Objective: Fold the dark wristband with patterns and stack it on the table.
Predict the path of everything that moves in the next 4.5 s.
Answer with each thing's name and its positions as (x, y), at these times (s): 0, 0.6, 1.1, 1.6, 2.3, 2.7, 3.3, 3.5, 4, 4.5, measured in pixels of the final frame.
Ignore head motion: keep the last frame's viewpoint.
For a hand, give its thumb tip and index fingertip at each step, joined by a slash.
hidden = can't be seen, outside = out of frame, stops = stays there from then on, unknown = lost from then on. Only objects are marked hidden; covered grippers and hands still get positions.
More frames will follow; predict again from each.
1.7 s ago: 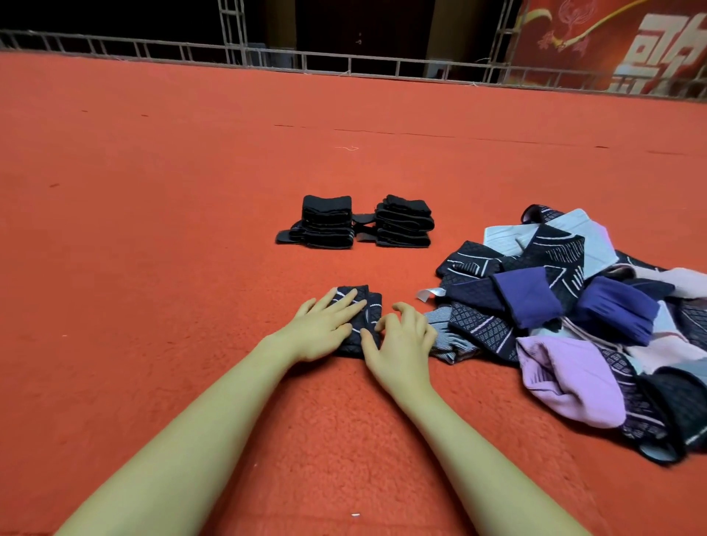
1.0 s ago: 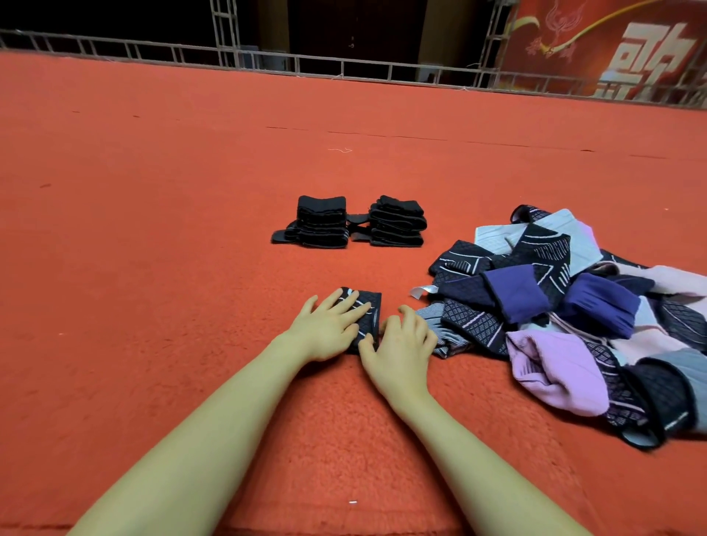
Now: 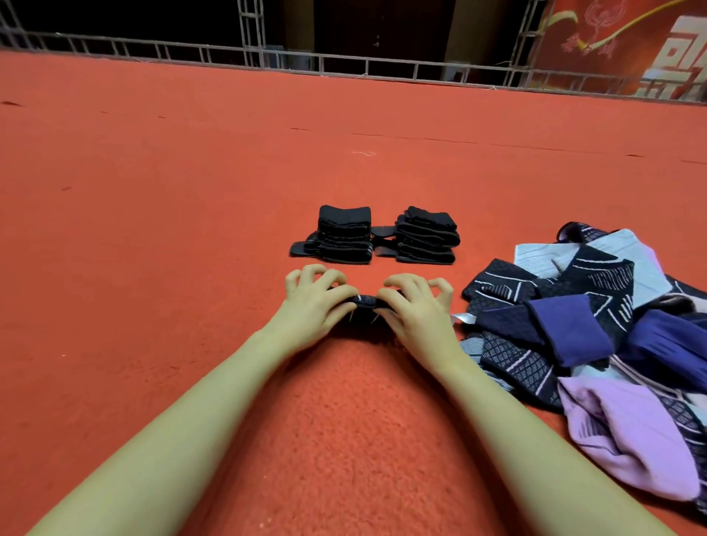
black wristband with white line pattern: (366, 306) (352, 270) (333, 273) (331, 279) stops
dark wristband with purple pattern: (519, 369) (519, 369) (519, 369) (519, 369) (497, 354) (498, 355) (496, 321) (474, 300) (401, 302) (368, 388)
left hand: (353, 300)/(355, 293) (338, 266)/(342, 259) (332, 288)/(327, 279) (356, 332)/(353, 298) (475, 376)/(478, 348) (486, 359)/(495, 345) (472, 301)/(466, 305) (462, 293)/(457, 278) (376, 283)/(382, 279) (348, 347)/(347, 340)
right hand: (378, 303)/(380, 292) (360, 268)/(357, 262) (346, 291)/(338, 275) (386, 334)/(383, 314) (504, 368)/(500, 361) (507, 366)/(500, 366) (525, 339)/(517, 330) (506, 300)/(499, 298) (415, 306)/(410, 297) (385, 334)/(374, 330)

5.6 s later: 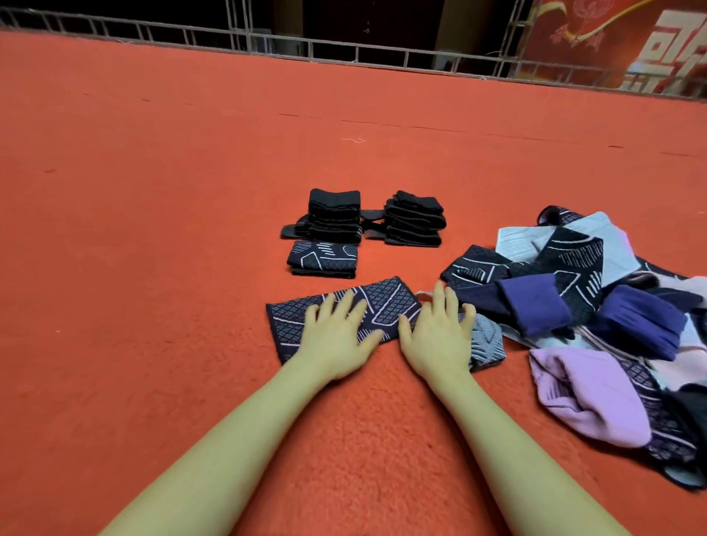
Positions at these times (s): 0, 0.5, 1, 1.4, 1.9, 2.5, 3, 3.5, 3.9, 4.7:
dark wristband with purple pattern: hidden (353, 319) (368, 337) (366, 335) (347, 337) (342, 337) (350, 333) (381, 330) (380, 329) (363, 320)

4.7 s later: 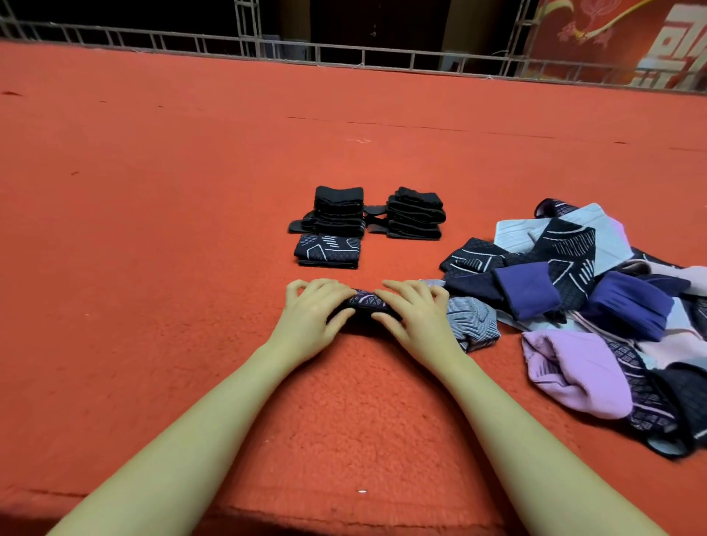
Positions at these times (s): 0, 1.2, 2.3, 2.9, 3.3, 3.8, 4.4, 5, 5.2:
dark wristband with purple pattern: (363, 303) (329, 237) stops
black patterned wristband with grey lining: (473, 323) (473, 323) (449, 323) (432, 330) (401, 326) (410, 325) (419, 314) (402, 298) (405, 306)
left hand: (351, 309)/(352, 297) (323, 254)/(321, 256) (446, 330)/(440, 297) (420, 322)/(424, 313) (387, 317)/(389, 312) (399, 318)/(398, 314) (417, 322)/(412, 308) (380, 298)/(385, 290) (393, 312)/(384, 322)
right hand: (374, 310)/(378, 292) (339, 250)/(336, 240) (466, 321)/(468, 309) (456, 314)/(451, 301) (403, 301)/(407, 285) (431, 295)/(426, 294) (430, 288)/(428, 285) (429, 277)/(434, 288) (427, 278)/(433, 285)

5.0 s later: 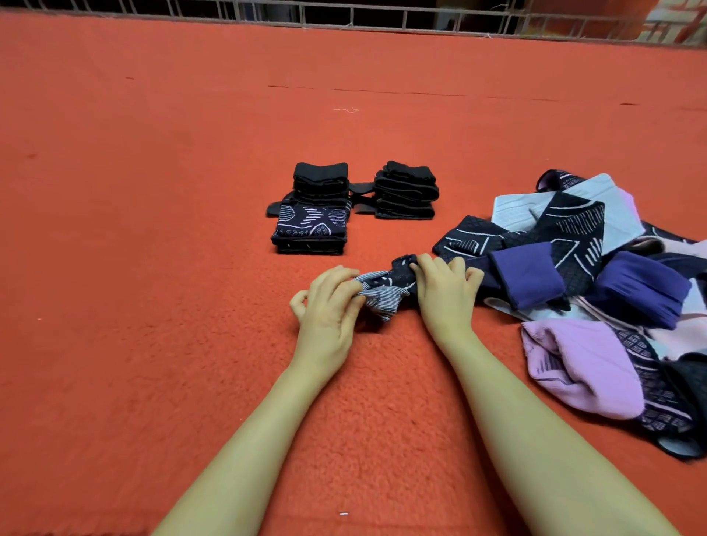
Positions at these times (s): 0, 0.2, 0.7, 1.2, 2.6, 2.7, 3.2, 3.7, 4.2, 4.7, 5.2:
black patterned wristband with grey lining: (389, 288) (392, 296) (391, 298) (377, 312) (394, 298) (391, 293) (388, 272) (361, 268) (353, 269) (362, 272) (359, 276)
left hand: (362, 292)/(368, 282) (377, 307)/(368, 317) (377, 275)/(373, 282) (367, 284)/(362, 295) (371, 304)/(370, 295) (363, 292)/(364, 285) (369, 291)/(369, 284) (346, 286)/(342, 286) (330, 268)/(331, 270) (342, 277)/(341, 276) (336, 271)/(337, 269)
right hand: (419, 263)/(425, 275) (417, 265)/(424, 272) (409, 279)/(417, 258) (391, 295)/(398, 283) (424, 271)/(425, 275) (424, 264)/(426, 268) (378, 303)/(382, 279) (357, 285)/(376, 280) (357, 290)/(363, 278) (360, 276)/(383, 278) (353, 299)/(376, 271)

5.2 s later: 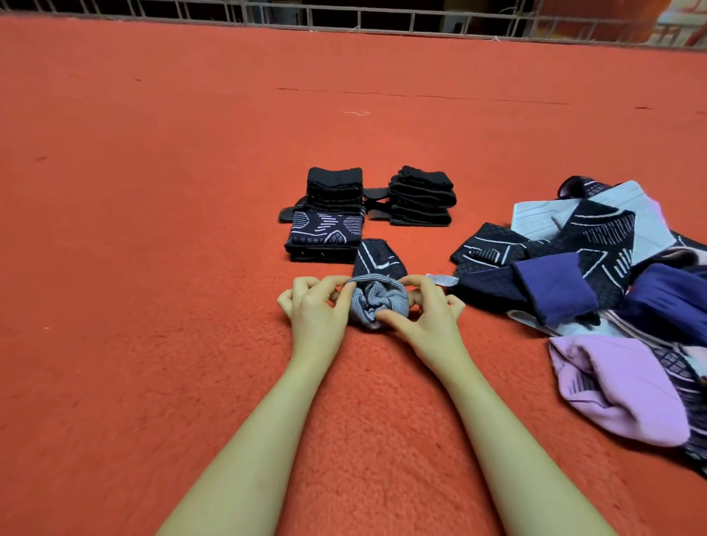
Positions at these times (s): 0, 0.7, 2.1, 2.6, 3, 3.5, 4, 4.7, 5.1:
black patterned wristband with grey lining: (378, 286) (386, 297) (380, 309) (384, 308) (380, 303) (378, 303) (407, 333) (411, 332) (400, 332)
left hand: (354, 282)/(354, 279) (367, 295)/(362, 304) (365, 314)/(351, 319) (380, 328)/(371, 303) (356, 320)/(353, 319) (359, 325)/(377, 311) (375, 310)/(368, 314) (394, 348)/(399, 320) (381, 321)/(381, 316)
right hand: (372, 311)/(396, 282) (394, 303)/(393, 297) (382, 322)/(400, 326) (392, 318)/(419, 317) (405, 317)/(405, 311) (402, 319)/(373, 288) (439, 298)/(433, 299) (415, 329)/(405, 316) (411, 331)/(404, 324)

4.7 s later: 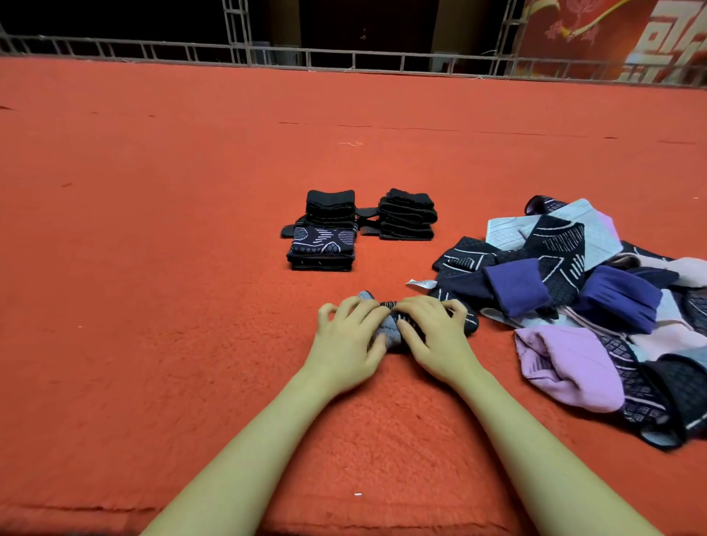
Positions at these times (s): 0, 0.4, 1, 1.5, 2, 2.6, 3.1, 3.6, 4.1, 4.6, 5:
black patterned wristband with grey lining: (397, 324) (387, 324) (390, 327) (394, 289) (386, 296) (387, 298) (378, 302) (370, 302) (379, 305) (379, 300) (370, 300)
left hand: (382, 336)/(386, 314) (370, 313)/(371, 312) (375, 322)/(378, 308) (345, 288)/(350, 280) (352, 298)/(363, 282) (364, 298)/(360, 299) (321, 306)/(316, 308) (357, 311)/(343, 301) (369, 307)/(365, 303) (355, 299)/(358, 295) (355, 294)/(343, 285)
right hand: (399, 320)/(391, 311) (396, 322)/(391, 319) (401, 298)/(402, 306) (418, 262)/(424, 276) (389, 310)/(388, 289) (400, 292)/(399, 297) (414, 289)/(415, 285) (375, 300)/(378, 300) (384, 287)/(381, 294) (389, 277)/(388, 292) (373, 296)/(373, 291)

